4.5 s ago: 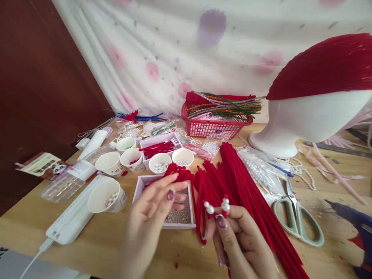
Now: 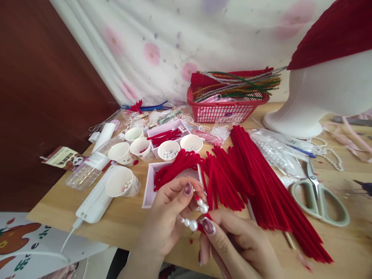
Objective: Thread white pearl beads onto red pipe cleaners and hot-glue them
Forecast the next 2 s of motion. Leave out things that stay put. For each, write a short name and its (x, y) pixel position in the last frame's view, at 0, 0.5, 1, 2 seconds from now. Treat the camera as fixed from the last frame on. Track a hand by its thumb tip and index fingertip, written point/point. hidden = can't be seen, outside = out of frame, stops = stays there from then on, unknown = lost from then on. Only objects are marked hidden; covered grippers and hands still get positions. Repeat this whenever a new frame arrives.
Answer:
bent red pipe cleaner with white pearl beads: (201, 219) (200, 219) (199, 218) (204, 208)
left hand: (198, 184)/(199, 193) (192, 187)/(190, 193) (196, 188)/(194, 194) (192, 180)/(206, 179)

